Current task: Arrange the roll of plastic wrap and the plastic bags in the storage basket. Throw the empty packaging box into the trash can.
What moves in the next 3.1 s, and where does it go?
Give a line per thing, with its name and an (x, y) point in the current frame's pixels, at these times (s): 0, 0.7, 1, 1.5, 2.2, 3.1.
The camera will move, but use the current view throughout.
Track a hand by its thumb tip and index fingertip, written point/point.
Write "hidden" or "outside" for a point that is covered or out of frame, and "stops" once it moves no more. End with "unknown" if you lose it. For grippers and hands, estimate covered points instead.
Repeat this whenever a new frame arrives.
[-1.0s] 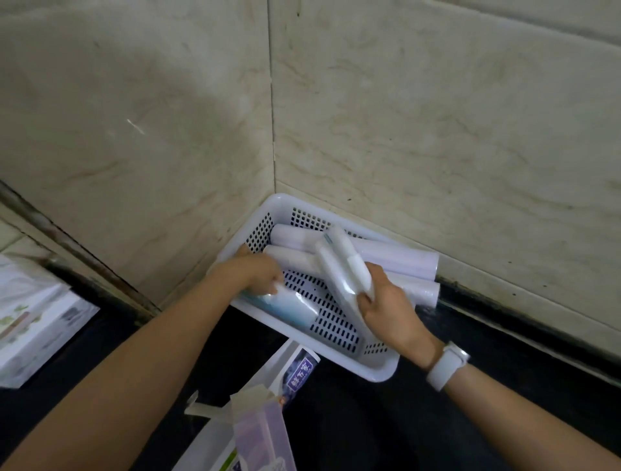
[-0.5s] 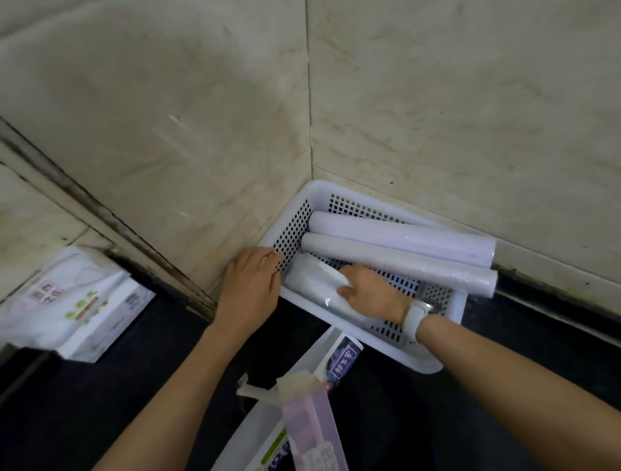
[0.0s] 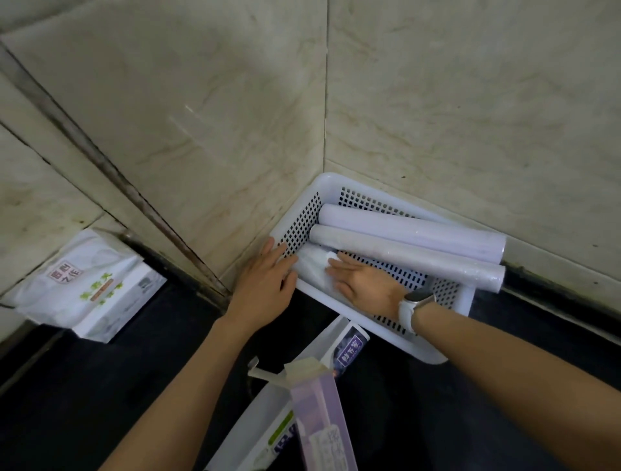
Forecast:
white pack of plastic bags: (325, 272) (337, 287) (337, 287) hidden hidden hidden
white plastic wrap box: (281, 408) (287, 408) (292, 422) outside hidden hidden
purple packaging box: (320, 422) (318, 451) (344, 463) hidden hidden hidden
left hand: (294, 268)/(294, 251) (270, 454)/(241, 402) outside/(241, 426) outside unknown
right hand: (335, 281)/(325, 263) outside/(345, 419) outside unknown

